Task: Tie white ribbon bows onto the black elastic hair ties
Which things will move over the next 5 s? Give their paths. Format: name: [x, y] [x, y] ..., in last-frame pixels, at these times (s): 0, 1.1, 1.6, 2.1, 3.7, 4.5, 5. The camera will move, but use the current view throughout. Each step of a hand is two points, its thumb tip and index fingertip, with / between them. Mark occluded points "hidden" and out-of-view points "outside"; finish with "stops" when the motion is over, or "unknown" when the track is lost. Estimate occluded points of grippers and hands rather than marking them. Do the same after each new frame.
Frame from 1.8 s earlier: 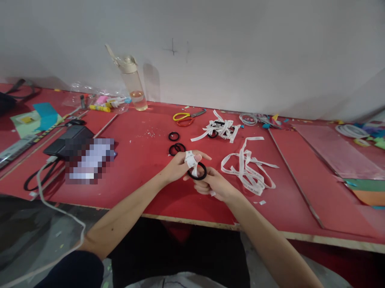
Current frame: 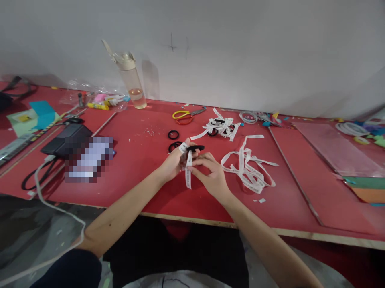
black elastic hair tie: [196, 148] [203, 155] [208, 154] [209, 154] [210, 154] [207, 151] [206, 150]
white printed ribbon: [188, 158] [191, 159] [195, 159] [195, 159] [195, 161] [194, 156] [193, 156]
left hand: [189, 136]/[195, 150] [199, 143]/[207, 155] [201, 147]/[211, 155] [201, 148]/[213, 154] [199, 149]/[215, 153] unknown
right hand: [190, 167]/[189, 167] [195, 160]/[193, 160] [200, 163]/[199, 168] [202, 161]/[202, 165] [202, 163]/[202, 165] [199, 164]/[203, 159] [198, 161]/[197, 158]

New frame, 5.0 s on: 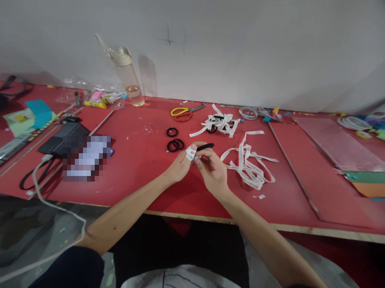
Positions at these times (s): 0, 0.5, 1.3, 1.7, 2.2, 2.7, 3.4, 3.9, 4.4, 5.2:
black elastic hair tie: [205, 147] [205, 149] [203, 148] [205, 150] [203, 150] [202, 149] [201, 154] [199, 156] [199, 159] [200, 154]
white printed ribbon: [191, 154] [191, 154] [189, 154] [190, 155] [188, 155] [187, 155] [186, 158] stops
left hand: [198, 144]/[210, 146] [198, 145]/[212, 147] [196, 145]/[208, 144] [195, 147]/[210, 147] [194, 145]/[209, 146] [190, 143]/[206, 147] [192, 145]/[205, 152] [193, 144]/[204, 149] [191, 140]/[208, 149] [196, 142]/[210, 152]
right hand: [196, 159]/[195, 155] [195, 160]/[193, 160] [197, 162]/[195, 159] [199, 165]/[195, 167] [193, 166]/[190, 167] [191, 171]/[189, 172] [205, 169]/[207, 166] [203, 162]/[194, 159] [204, 164]/[195, 159] [204, 158]/[207, 146]

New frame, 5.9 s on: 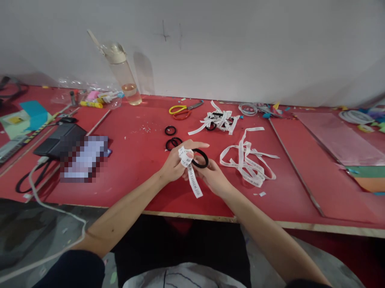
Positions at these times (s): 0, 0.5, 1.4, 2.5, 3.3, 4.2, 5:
black elastic hair tie: [200, 158] [204, 165] [201, 165] [198, 156] [199, 155] stops
left hand: [192, 153]/[207, 149] [199, 167]/[216, 155] [196, 168]/[213, 152] [196, 160]/[207, 139] [198, 160]/[208, 136] [197, 158]/[207, 137] [198, 153]/[205, 134]
right hand: [190, 162]/[185, 166] [192, 170]/[185, 168] [189, 171]/[190, 171] [187, 170]/[188, 172] [191, 166]/[191, 155] [194, 164]/[196, 158] [194, 163]/[199, 162]

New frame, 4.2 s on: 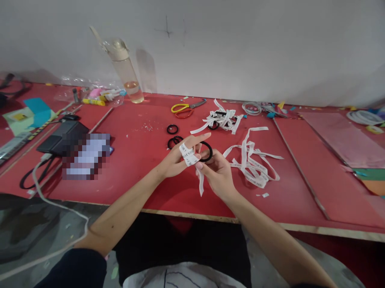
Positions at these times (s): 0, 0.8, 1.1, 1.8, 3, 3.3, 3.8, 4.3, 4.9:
black elastic hair tie: [203, 152] [203, 152] [202, 151] [203, 153] [194, 150] [194, 147] [194, 145] [201, 152] [201, 152]
left hand: [200, 157]/[210, 136] [200, 152]/[208, 133] [200, 151]/[208, 136] [201, 151]/[211, 143] [198, 147]/[201, 136] [196, 144]/[200, 133] [197, 144]/[198, 136] [202, 150]/[204, 141] [201, 151]/[201, 138]
right hand: [196, 163]/[199, 158] [196, 163]/[201, 162] [194, 163]/[199, 161] [193, 162]/[194, 152] [188, 169]/[193, 174] [187, 168]/[185, 160] [186, 165]/[186, 154] [188, 162]/[189, 165] [191, 161]/[193, 168]

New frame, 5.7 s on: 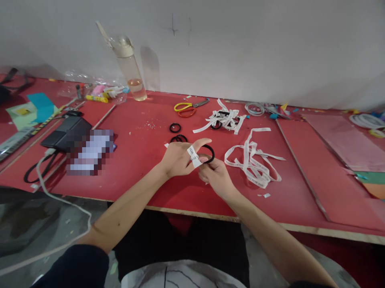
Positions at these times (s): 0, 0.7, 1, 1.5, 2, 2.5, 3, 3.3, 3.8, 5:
white printed ribbon: [194, 157] [197, 158] [197, 158] [197, 160] [197, 161] [198, 160] [199, 156] [200, 155] [203, 154] [203, 153]
left hand: [207, 158]/[209, 140] [207, 155]/[216, 142] [208, 159]/[218, 138] [208, 166]/[221, 139] [209, 166]/[224, 141] [209, 160]/[220, 138] [207, 157]/[221, 143] [208, 156]/[217, 141] [207, 154]/[214, 145] [203, 150]/[204, 149]
right hand: [196, 160]/[196, 163] [203, 155]/[201, 161] [200, 155]/[204, 160] [201, 156]/[205, 162] [204, 157]/[205, 165] [205, 155]/[206, 161] [205, 153]/[206, 159] [206, 151]/[205, 152] [208, 149]/[205, 151] [199, 155]/[198, 159]

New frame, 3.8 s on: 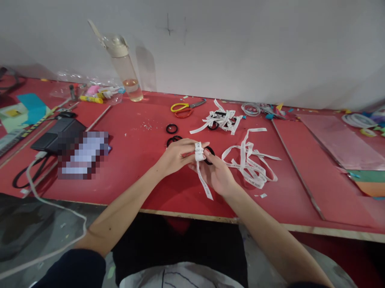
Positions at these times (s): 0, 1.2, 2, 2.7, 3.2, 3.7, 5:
black elastic hair tie: [209, 155] hidden hidden hidden [201, 152] [196, 151] hidden
white printed ribbon: [199, 155] [200, 154] [199, 151] [196, 150] [196, 148] [195, 147] [201, 154]
left hand: [203, 156]/[211, 146] [199, 152]/[200, 150] [193, 152]/[199, 148] [191, 148]/[195, 147] [193, 149]/[195, 144] [193, 148]/[192, 147] [196, 159]/[197, 153]
right hand: [204, 150]/[202, 152] [195, 157]/[194, 160] [197, 159]/[202, 167] [195, 162]/[187, 166] [197, 156]/[190, 167] [198, 155]/[193, 167] [204, 151]/[200, 158]

